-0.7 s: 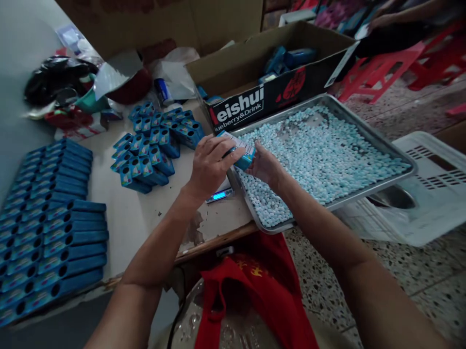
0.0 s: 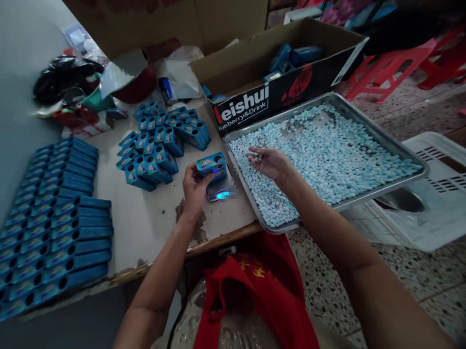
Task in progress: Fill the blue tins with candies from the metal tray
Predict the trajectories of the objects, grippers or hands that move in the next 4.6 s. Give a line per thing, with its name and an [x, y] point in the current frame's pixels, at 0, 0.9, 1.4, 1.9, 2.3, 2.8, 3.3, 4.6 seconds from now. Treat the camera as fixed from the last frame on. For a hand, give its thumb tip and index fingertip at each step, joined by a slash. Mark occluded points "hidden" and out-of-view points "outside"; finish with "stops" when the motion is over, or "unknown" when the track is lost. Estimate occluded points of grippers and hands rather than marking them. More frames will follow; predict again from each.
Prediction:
blue candy tin: [211, 168] [217, 176] [217, 176] [218, 175] [231, 156] [209, 165] [214, 171] [215, 172]
left hand: [216, 173]/[203, 166] [175, 173]/[168, 179] [180, 170]/[174, 174] [225, 180]/[215, 170] [229, 158]/[231, 149] [214, 167]/[201, 160] [221, 176]/[211, 166] [193, 186]/[187, 177]
right hand: [253, 153]/[253, 146] [260, 151]/[263, 145] [256, 146]/[261, 149] [256, 139]/[253, 151] [248, 141]/[245, 156] [254, 152]/[258, 145] [242, 152]/[241, 152] [225, 156]/[228, 153]

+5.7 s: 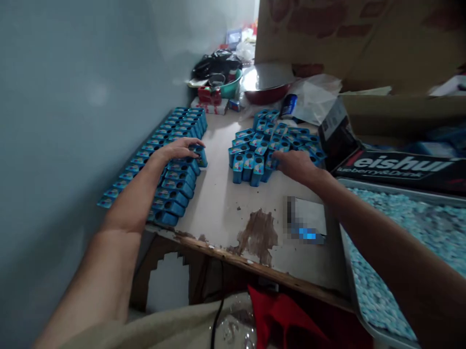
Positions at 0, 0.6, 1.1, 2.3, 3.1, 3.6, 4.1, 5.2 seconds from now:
blue candy tin: [271, 163] [312, 202] [311, 202] [347, 202] [320, 202] [328, 207] [328, 207] [364, 210]
handful of pale blue candies: hidden hidden hidden [436, 208] [426, 232] [422, 247] hidden hidden
left hand: [202, 130]/[190, 129] [218, 159]/[204, 151] [230, 171]/[229, 165] [351, 214]/[352, 198] [326, 212]/[313, 196] [312, 202]/[305, 184] [315, 199]/[307, 182] [339, 202]/[359, 201]
right hand: [272, 167]/[273, 166] [319, 209]/[328, 209] [353, 255]/[348, 231] [456, 174]/[424, 191] [433, 218]/[443, 224] [412, 232]/[425, 235] [375, 201]/[391, 213] [383, 200]/[373, 205]

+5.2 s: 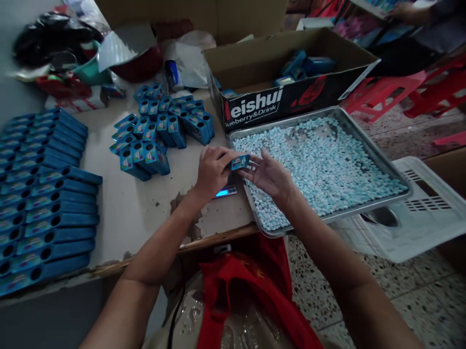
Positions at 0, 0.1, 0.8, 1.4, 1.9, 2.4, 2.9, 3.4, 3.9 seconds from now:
blue candy tin: [240, 162] [231, 159] [215, 171] [214, 172] [214, 172] [225, 166] [47, 142] [82, 172] hidden
blue candy tin: [156, 158] [156, 158] [156, 158] [156, 158] [156, 158] [156, 158] [156, 165] [209, 168] [215, 172]
left hand: [229, 162]/[239, 155] [228, 164]/[231, 153] [216, 181]/[206, 162] [182, 178]/[174, 171] [186, 177]/[179, 173] [223, 176]/[228, 161] [64, 149]/[47, 131] [97, 166]/[85, 162] [107, 122]/[93, 112]
right hand: [254, 147]/[248, 154] [251, 151]/[247, 153] [238, 155]/[239, 153] [220, 164]/[225, 159] [219, 164]/[223, 159] [245, 152]/[244, 155] [165, 159]/[157, 160] [216, 168]/[220, 169] [186, 123]/[194, 126]

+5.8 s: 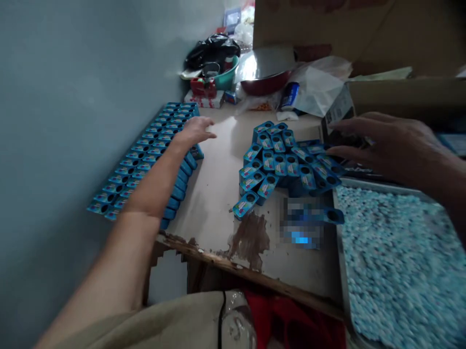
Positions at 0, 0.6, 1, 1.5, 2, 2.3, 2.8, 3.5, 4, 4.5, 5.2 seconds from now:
blue candy tin: [323, 216] [323, 216] [323, 216] [329, 204] [411, 219] [402, 222] [317, 206] [324, 212] [324, 212] [318, 207] [378, 215]
handful of pale blue candies: hidden hidden hidden [449, 253] outside hidden hidden hidden hidden hidden hidden
left hand: [218, 140]/[214, 131] [210, 156]/[197, 154] [211, 156]/[204, 147] [326, 213]/[329, 195] [400, 228]/[413, 211] [394, 230]/[403, 215] [316, 211]/[314, 194] [301, 207]/[301, 195] [310, 211]/[301, 187] [315, 214]/[316, 198] [363, 206]/[379, 206]
right hand: [322, 146]/[319, 130] [362, 271]/[359, 243] [380, 244]/[392, 256] outside/[458, 244] outside outside [396, 263]/[403, 265] [367, 234]/[372, 238] [373, 237]/[373, 235] unknown

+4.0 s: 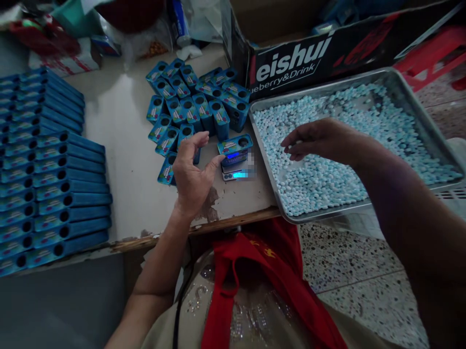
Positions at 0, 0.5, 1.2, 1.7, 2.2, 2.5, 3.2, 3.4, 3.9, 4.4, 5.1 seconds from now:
blue candy tin: [235, 149] [236, 147] [275, 131] [233, 146] [240, 148] [240, 148] [240, 148] [239, 147] [150, 105] [62, 120] [74, 133]
blue candy tin: [167, 171] [167, 171] [167, 171] [167, 171] [167, 171] [167, 171] [167, 171] [167, 171] [167, 171] [181, 186] [234, 147]
left hand: [225, 154]/[207, 134] [238, 156]/[232, 140] [264, 128]/[274, 123] [234, 153]/[225, 137] [224, 155]/[215, 144] [211, 150]/[202, 140] [215, 163]/[205, 146] [238, 158]/[226, 133] [165, 119]/[140, 96] [65, 104]/[49, 100] [86, 130]/[73, 112]

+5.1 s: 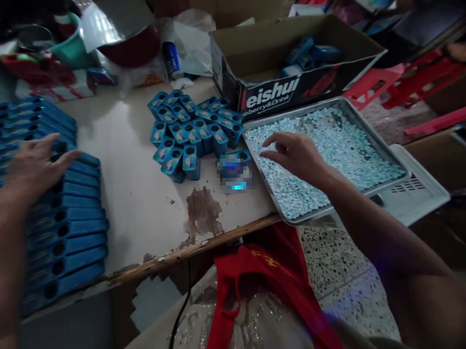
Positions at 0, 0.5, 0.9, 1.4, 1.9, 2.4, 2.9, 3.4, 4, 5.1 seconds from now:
left hand: [90, 154]/[75, 138] [133, 164]/[109, 132] [206, 187]/[208, 174] [218, 188]/[212, 167] [216, 187]/[212, 169] [212, 192]/[210, 177] [214, 193]/[211, 178] [236, 209]/[237, 202] [266, 214]/[269, 215] [194, 165]/[192, 166]
right hand: [262, 155]/[260, 153] [289, 178]/[289, 181] [292, 167]/[292, 167] [280, 172]/[283, 166] [251, 154]/[248, 154] [246, 158]/[239, 159] [250, 147]/[254, 140] [290, 169]/[292, 164] [290, 181]/[293, 176] [276, 167]/[269, 159]

